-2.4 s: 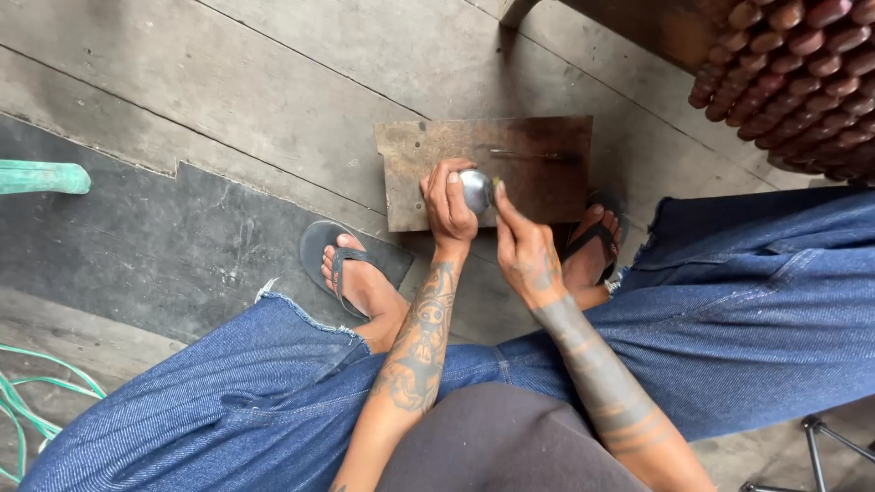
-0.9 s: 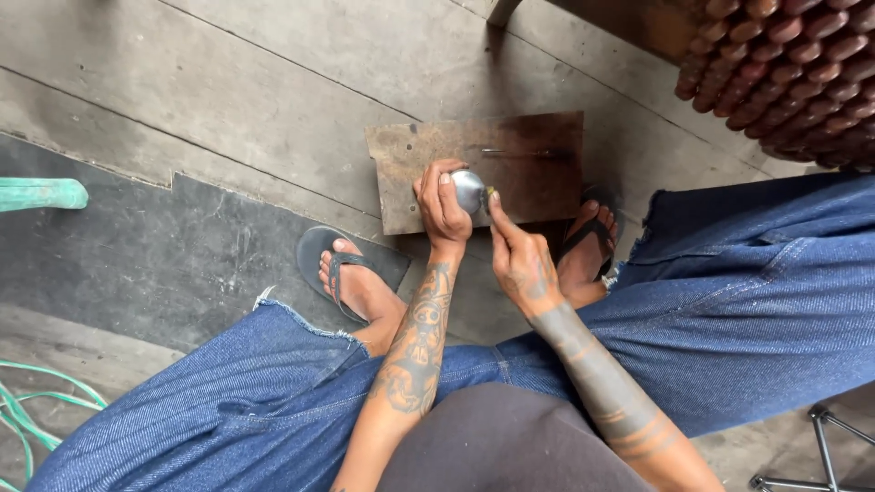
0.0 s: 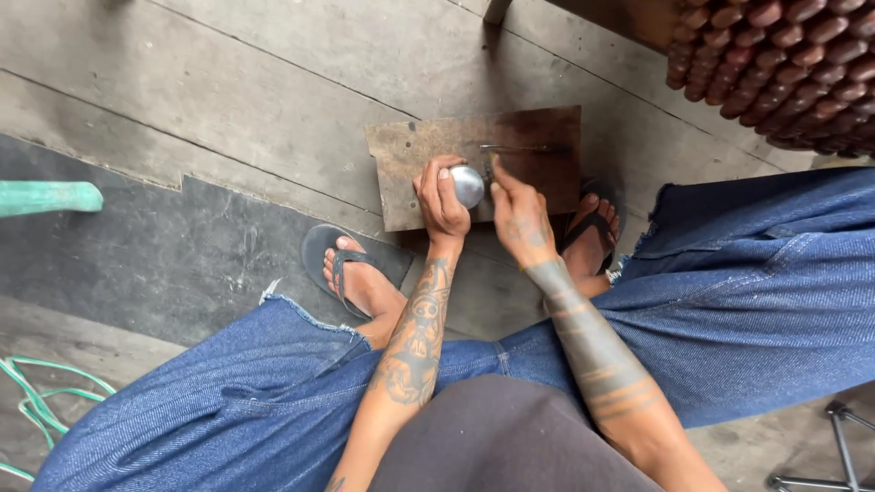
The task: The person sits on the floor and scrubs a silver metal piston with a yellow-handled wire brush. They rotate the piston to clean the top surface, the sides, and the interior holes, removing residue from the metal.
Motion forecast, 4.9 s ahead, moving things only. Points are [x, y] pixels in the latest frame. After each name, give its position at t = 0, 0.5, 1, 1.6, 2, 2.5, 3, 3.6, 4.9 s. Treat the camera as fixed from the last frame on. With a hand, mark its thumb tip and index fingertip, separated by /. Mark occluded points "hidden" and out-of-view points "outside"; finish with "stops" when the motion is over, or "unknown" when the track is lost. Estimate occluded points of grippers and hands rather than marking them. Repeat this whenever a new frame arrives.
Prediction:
yellow-handled wire brush: [494, 164] [531, 178] [530, 182] [485, 205] [482, 202] [473, 174] [473, 170] [472, 165] [480, 187]
left hand: [438, 169]/[464, 165] [471, 175]/[451, 156] [489, 208]/[466, 168] [444, 170]/[465, 154] stops
right hand: [497, 184]/[493, 160] [530, 184]/[533, 150] [531, 188]/[534, 153] [496, 229]/[488, 192] [497, 232]/[486, 198] [490, 204]/[474, 167] [490, 190]/[476, 152] [491, 188]/[474, 154] [498, 216]/[480, 181]

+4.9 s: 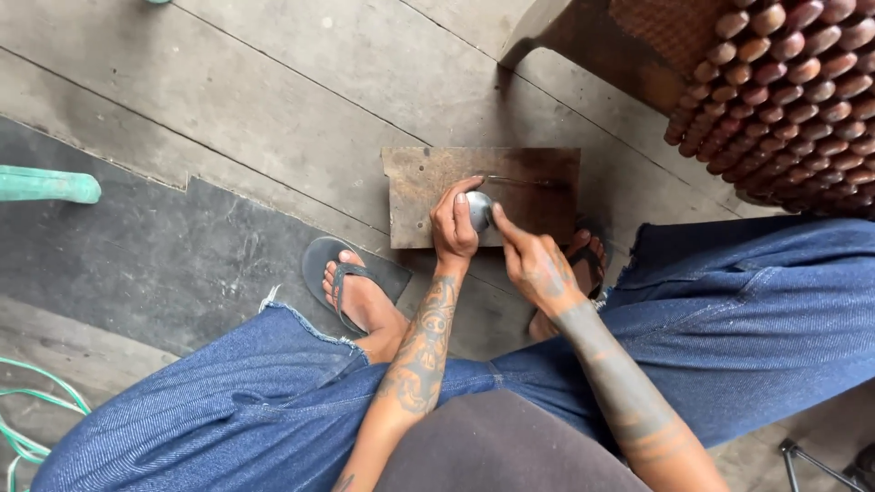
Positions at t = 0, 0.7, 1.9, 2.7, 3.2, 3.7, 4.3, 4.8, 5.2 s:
yellow-handled wire brush: [492, 215] [489, 192] [491, 224] [490, 226] [489, 216] [491, 195] [489, 216] [491, 208] [495, 203]

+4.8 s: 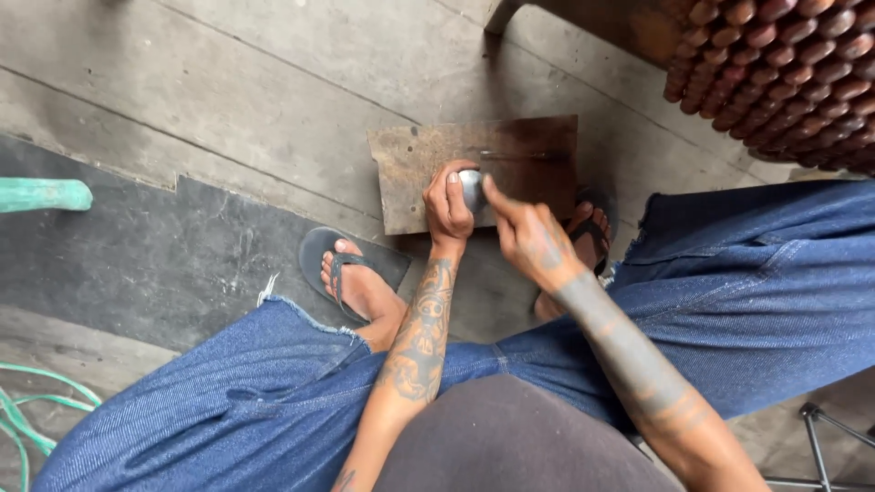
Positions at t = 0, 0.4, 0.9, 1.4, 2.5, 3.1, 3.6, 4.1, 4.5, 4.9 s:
yellow-handled wire brush: [484, 186] [487, 180] [490, 189] [487, 194] [490, 203] [492, 182] [502, 189] [495, 196] [544, 189] [542, 188]
left hand: [448, 174]/[476, 166] [450, 173]/[478, 168] [450, 172]/[478, 166] [450, 172]/[478, 166] [450, 176]/[475, 163] [452, 179]/[475, 165] [450, 179]/[474, 166] [452, 179]/[476, 166] [427, 152]/[444, 130] [504, 201]/[482, 159]
right hand: [501, 218]/[485, 185] [504, 210]/[489, 179] [512, 221]/[494, 189] [503, 223]/[490, 196] [503, 233]/[495, 197] [503, 210]/[496, 177] [511, 216]/[506, 182] [503, 227]/[497, 192] [543, 200]/[542, 164] [543, 196]/[541, 159]

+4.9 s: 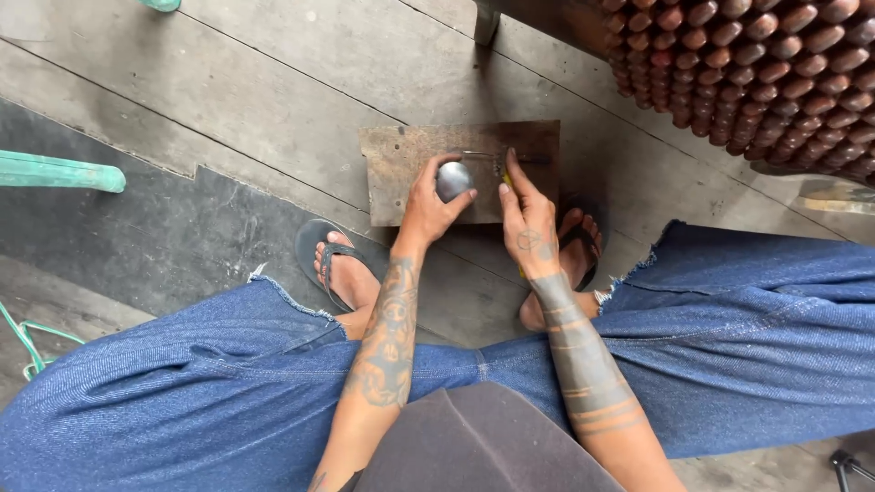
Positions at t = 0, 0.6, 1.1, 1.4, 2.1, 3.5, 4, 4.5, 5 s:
yellow-handled wire brush: [507, 179] [463, 167] [467, 176] [460, 167] [454, 158] [459, 160] [471, 166] [471, 182] [474, 189]
left hand: [478, 195]/[458, 155] [430, 161]/[456, 158] stops
right hand: [507, 187]/[507, 151] [475, 193]/[468, 162] [478, 204]/[470, 173] [469, 191]/[459, 162] [464, 189]/[455, 162] [469, 173]/[458, 146] [482, 198]/[472, 164] [481, 209]/[474, 174] [485, 217]/[478, 182]

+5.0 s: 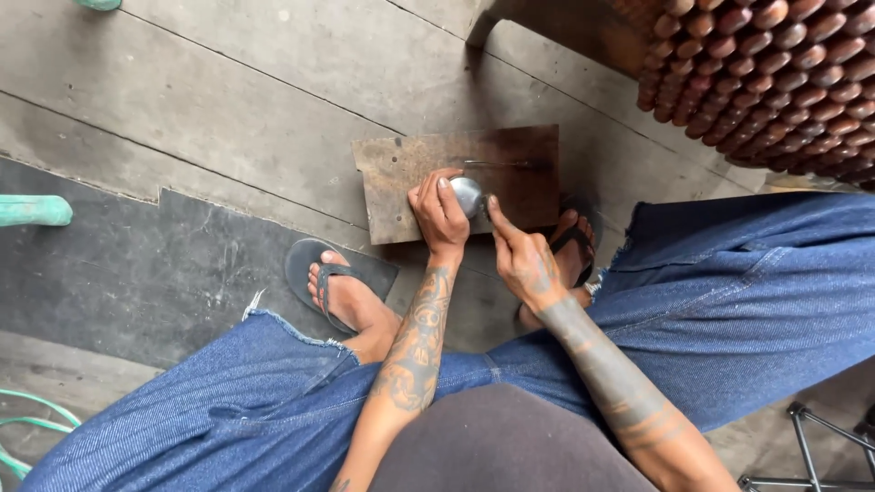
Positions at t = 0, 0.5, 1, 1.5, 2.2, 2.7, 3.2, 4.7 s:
silver metal piston: [465, 197] [468, 192] [468, 193] [470, 191] [468, 192] [461, 189] [463, 200] [574, 312]
yellow-handled wire brush: [487, 206] [486, 200] [482, 180] [490, 186] [492, 173] [541, 182] [562, 180] hidden
left hand: [440, 179]/[463, 175] [445, 175]/[468, 171] [446, 176]/[469, 172] [446, 173]/[469, 170] [445, 174]/[465, 172] [493, 202]/[452, 168] [487, 222]/[438, 170] [634, 382]/[580, 257]
right hand: [500, 235]/[490, 199] [495, 227]/[486, 191] [491, 204]/[481, 173] [499, 217]/[490, 185] [494, 186]/[487, 164] [544, 182]/[546, 148] [570, 181]/[571, 161] unknown

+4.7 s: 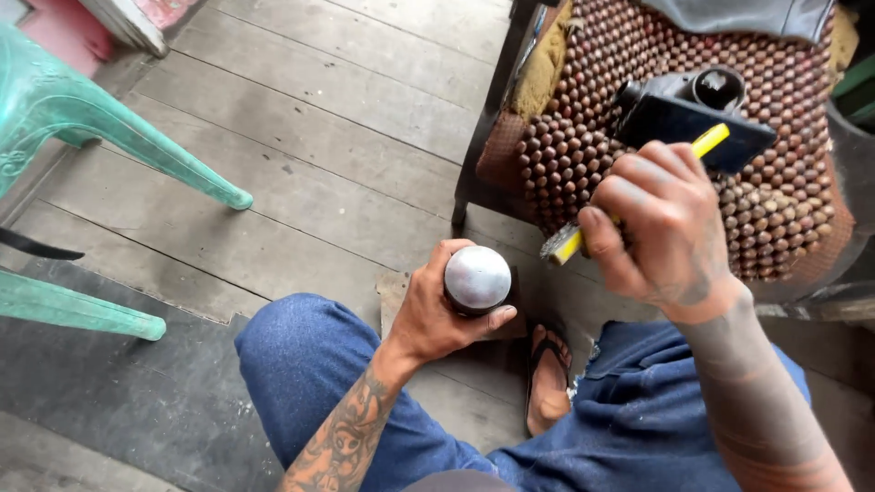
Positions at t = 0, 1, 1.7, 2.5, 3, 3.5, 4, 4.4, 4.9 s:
silver metal piston: [477, 280] [463, 278] [469, 284] [488, 315] [485, 318] [485, 318] [479, 319] stops
yellow-handled wire brush: [622, 202] [531, 229] [552, 223] [563, 251] [576, 236] [569, 241] [577, 232] [549, 277] [554, 274]
left hand: [512, 315]/[476, 256] [481, 313]/[469, 253] [493, 318]/[480, 260] [502, 346]/[503, 288] [500, 348]/[499, 289] [502, 347]/[499, 288] [508, 345]/[496, 288] [492, 334]/[493, 281] [492, 344]/[494, 286]
right hand: [581, 209]/[616, 224] [491, 264]/[526, 266] [510, 254]/[541, 254] [518, 279]/[550, 282] [532, 264]/[560, 265] [524, 265]/[552, 268] [538, 245]/[563, 258] [511, 308]/[537, 308] [513, 308]/[541, 303]

